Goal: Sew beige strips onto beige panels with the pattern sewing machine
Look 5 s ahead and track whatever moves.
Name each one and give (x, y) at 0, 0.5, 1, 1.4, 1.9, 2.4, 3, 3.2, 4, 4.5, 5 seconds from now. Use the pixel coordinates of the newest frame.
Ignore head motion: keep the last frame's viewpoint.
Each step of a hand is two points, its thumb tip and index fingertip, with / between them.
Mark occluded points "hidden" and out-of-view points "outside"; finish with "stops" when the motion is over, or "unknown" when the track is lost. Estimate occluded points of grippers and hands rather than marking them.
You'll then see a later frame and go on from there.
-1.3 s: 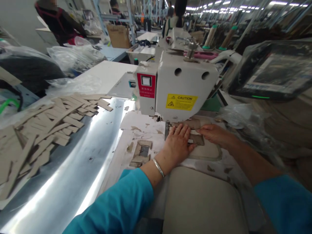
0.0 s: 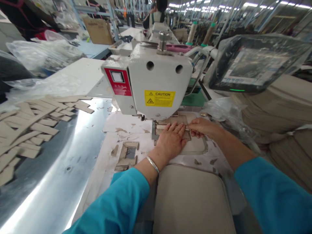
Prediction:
beige panel: (193, 140) (193, 140) (193, 140) (193, 140) (193, 140) (193, 140) (193, 140) (193, 140) (166, 137) (168, 135) (185, 136)
beige strip: (175, 128) (177, 127) (178, 127) (178, 127) (178, 127) (176, 127) (175, 128) (175, 127) (150, 127) (152, 124) (169, 124)
left hand: (186, 139)/(185, 126) (175, 140)/(170, 126) (175, 140)/(171, 126) (176, 140)/(171, 126) (176, 140)/(174, 127) (178, 143)/(173, 128) (177, 143)/(167, 130) (174, 146)/(167, 130) (146, 141)/(142, 135) (148, 138)/(144, 131) (160, 146)/(159, 132)
right hand: (186, 127)/(190, 130) (188, 127)/(192, 128) (188, 125)/(191, 125) (189, 126)/(194, 125) (188, 127)/(192, 127) (188, 128)/(191, 128) (189, 128)/(191, 128) (189, 128)/(192, 129) (167, 127)/(168, 129) (167, 124)/(169, 126) (183, 125)/(184, 127)

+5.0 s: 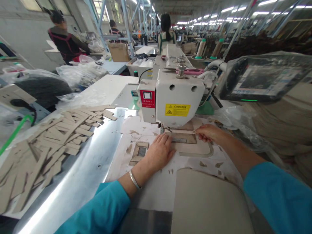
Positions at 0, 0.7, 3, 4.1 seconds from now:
beige panel: (197, 143) (205, 143) hidden hidden
beige panel: (211, 204) (211, 204) (240, 168) (200, 142)
left hand: (174, 151)/(173, 138) (181, 162)/(181, 150) (199, 192)/(199, 173) (194, 180)/(186, 156)
right hand: (195, 132)/(197, 134) (200, 134)/(204, 135) (246, 151)/(240, 150) (216, 149)/(213, 134)

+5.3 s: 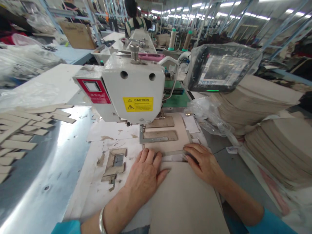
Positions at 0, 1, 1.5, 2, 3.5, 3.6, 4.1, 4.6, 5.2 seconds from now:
beige strip: hidden hidden hidden (109, 150) (170, 131) (169, 131) stops
left hand: (168, 170)/(161, 155) (168, 178)/(160, 163) unknown

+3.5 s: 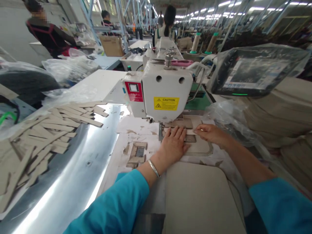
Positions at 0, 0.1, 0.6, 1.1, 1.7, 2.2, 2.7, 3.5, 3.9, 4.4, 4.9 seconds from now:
beige strip: (189, 132) (188, 131) (185, 130) (185, 130) (187, 130) (186, 130) (186, 130) (181, 130) stops
right hand: (193, 132)/(197, 135) (191, 130)/(196, 133) (188, 130)/(193, 132) (188, 131)/(197, 133) (193, 129)/(197, 128) (194, 129)/(194, 128) (192, 129)/(195, 128) (192, 131)/(196, 132) (193, 130)/(196, 132) (194, 130)/(198, 133) (194, 130)/(200, 134)

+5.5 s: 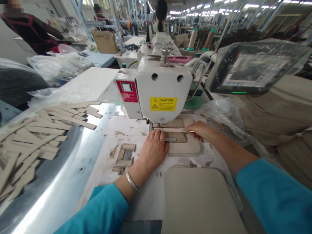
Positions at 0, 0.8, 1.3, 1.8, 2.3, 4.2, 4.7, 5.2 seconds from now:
beige panel: (189, 141) (166, 138) (182, 138) (196, 140) (196, 140) hidden hidden hidden
beige panel: (200, 201) (200, 201) (200, 201) (200, 201) (200, 201) (226, 174) (203, 148) (190, 136)
beige strip: (171, 130) (149, 127) (166, 128) (177, 127) (177, 130) hidden hidden hidden
left hand: (167, 143)/(164, 134) (146, 139)/(143, 134) (159, 143)/(158, 134) (168, 149)/(169, 136) (168, 157)/(170, 144) (193, 178)/(195, 163) (188, 185)/(185, 161) (183, 176)/(174, 152)
right hand: (186, 130)/(190, 133) (165, 128)/(167, 129) (179, 127)/(182, 130) (192, 128)/(195, 130) (191, 131)/(194, 133) (223, 147)/(221, 150) (213, 128)/(210, 127) (196, 118)/(197, 111)

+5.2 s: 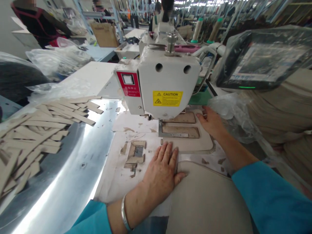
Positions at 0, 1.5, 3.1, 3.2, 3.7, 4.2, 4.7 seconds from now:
beige strip: hidden hidden hidden (84, 117) (146, 155) (149, 155) (176, 127)
small metal ring: hidden hidden (212, 124) (207, 128) (190, 142) (191, 137) (191, 137)
left hand: (185, 174)/(176, 149) (185, 169)/(179, 149) (79, 124)/(88, 126) (84, 124)/(91, 126) (176, 146)/(176, 147) (179, 147)/(180, 148) (185, 142)/(186, 138)
right hand: (199, 115)/(200, 107) (202, 130)/(200, 121) (212, 127)/(209, 127) (210, 129)/(208, 129) (189, 138)/(185, 138) (194, 141)/(188, 139) (196, 144)/(191, 127)

